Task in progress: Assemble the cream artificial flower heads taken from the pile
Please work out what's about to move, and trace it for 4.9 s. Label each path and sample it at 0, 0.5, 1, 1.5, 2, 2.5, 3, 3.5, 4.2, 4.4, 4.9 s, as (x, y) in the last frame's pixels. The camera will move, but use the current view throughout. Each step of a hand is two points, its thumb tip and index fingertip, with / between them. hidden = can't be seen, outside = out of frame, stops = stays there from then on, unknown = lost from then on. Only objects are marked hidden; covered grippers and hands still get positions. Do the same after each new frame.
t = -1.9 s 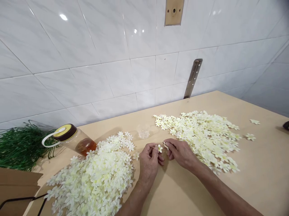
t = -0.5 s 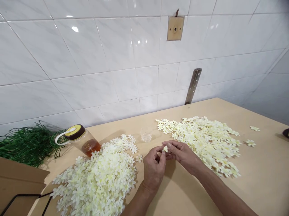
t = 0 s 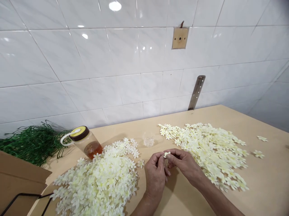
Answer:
cream artificial flower head: (167, 155) (168, 156) (168, 154) (168, 154) (167, 156) (169, 156) (165, 153) (168, 157) (165, 158) (165, 158) (171, 160)
left hand: (164, 154)/(167, 156) (167, 154)/(169, 161) (168, 155)/(168, 156) (167, 155)/(167, 157) (167, 154)/(167, 156) (170, 155)/(169, 159) (166, 155)/(165, 161) (168, 155)/(167, 164) (163, 154)/(163, 161) (164, 154)/(165, 161) (170, 157)/(170, 162)
right hand: (167, 154)/(164, 155) (170, 157)/(170, 163) (169, 157)/(166, 154) (170, 156)/(168, 160) (168, 159)/(166, 155) (171, 155)/(171, 157) (168, 157)/(165, 149) (171, 155)/(172, 162) (166, 161)/(164, 160) (166, 160)/(166, 162) (170, 163)/(169, 162)

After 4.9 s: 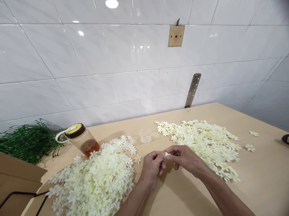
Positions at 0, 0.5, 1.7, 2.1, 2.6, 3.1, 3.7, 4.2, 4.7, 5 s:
cream artificial flower head: (167, 155) (165, 153) (161, 150) (157, 164) (154, 160) hidden hidden hidden hidden hidden
cream artificial flower head: hidden hidden hidden hidden hidden hidden hidden (171, 145) (157, 160) (152, 160)
left hand: (166, 151)/(166, 157) (164, 150)/(164, 155) (164, 152)/(165, 160) (156, 147)/(160, 151) (152, 149)/(154, 145) (164, 159)/(163, 148) (162, 143)/(164, 147) (170, 146)/(173, 149) (156, 158)/(157, 165) (153, 159)/(154, 166)
right hand: (166, 157)/(165, 157) (165, 152)/(169, 158) (163, 152)/(159, 150) (174, 142)/(176, 153) (167, 149)/(168, 154) (168, 147)/(166, 146) (185, 135)/(183, 137) (170, 147)/(167, 143) (159, 161)/(157, 163) (154, 164)/(151, 160)

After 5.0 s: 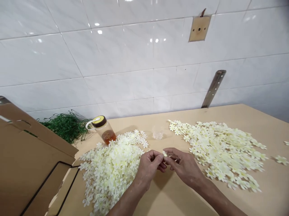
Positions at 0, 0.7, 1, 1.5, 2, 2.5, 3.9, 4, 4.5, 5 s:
cream artificial flower head: (164, 154) (158, 147) (160, 149) (159, 153) (158, 156) (157, 154) (158, 155) (159, 156) stops
left hand: (165, 154)/(165, 160) (157, 152)/(161, 153) (155, 153)/(157, 152) (154, 153)/(158, 156) (156, 153)/(160, 158) (155, 152)/(158, 157) (159, 156)/(157, 154) (158, 156)/(158, 155) (159, 158)/(158, 159) (161, 160)/(160, 161)
right hand: (166, 158)/(162, 155) (160, 146)/(158, 144) (160, 150)/(160, 155) (161, 153)/(158, 153) (160, 156)/(159, 156) (161, 154)/(158, 157) (161, 152)/(161, 159) (161, 153)/(162, 160) (161, 152)/(162, 157) (163, 150)/(165, 158)

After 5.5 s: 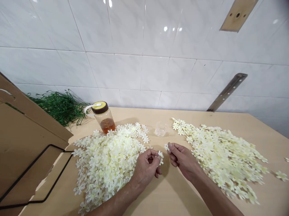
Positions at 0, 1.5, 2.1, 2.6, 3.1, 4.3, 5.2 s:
left hand: (161, 157)/(160, 159) (161, 154)/(159, 155) (160, 159)/(162, 157) (159, 158)/(160, 154) (157, 158)/(158, 151) (160, 155)/(158, 156) (162, 154)/(162, 157)
right hand: (169, 144)/(170, 154) (166, 147)/(166, 157) (166, 148)/(164, 147) (160, 144)/(158, 143) (160, 156)/(158, 156) (161, 153)/(160, 157) (165, 151)/(165, 161)

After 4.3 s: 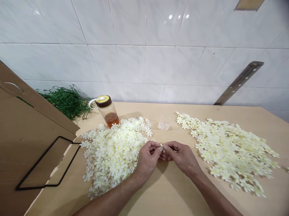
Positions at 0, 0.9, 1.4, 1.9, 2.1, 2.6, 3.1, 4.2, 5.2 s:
right hand: (165, 146)/(163, 149) (168, 144)/(169, 153) (173, 139)/(172, 148) (169, 142)/(169, 144) (165, 147)/(165, 150) (167, 146)/(166, 153) (166, 148)/(166, 152) (168, 145)/(167, 152) (169, 148)/(166, 152)

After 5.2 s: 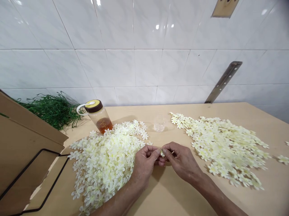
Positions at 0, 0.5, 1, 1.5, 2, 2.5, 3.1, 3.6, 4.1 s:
cream artificial flower head: (162, 153) (161, 153) (161, 152) (160, 152) (166, 160) (159, 154) (160, 154) (160, 150) (161, 151)
left hand: (162, 149)/(161, 152) (160, 148)/(160, 151) (160, 149)/(160, 150) (159, 148)/(160, 150) (166, 154)/(166, 158) (158, 150)/(159, 153) (160, 149)/(160, 152) (160, 148)/(160, 153) (159, 149)/(161, 156)
right hand: (165, 149)/(163, 154) (164, 151)/(161, 156) (164, 148)/(164, 155) (168, 143)/(170, 151) (166, 141)/(162, 141) (161, 152)/(161, 156) (162, 151)/(162, 157) (162, 150)/(163, 152) (163, 150)/(161, 149)

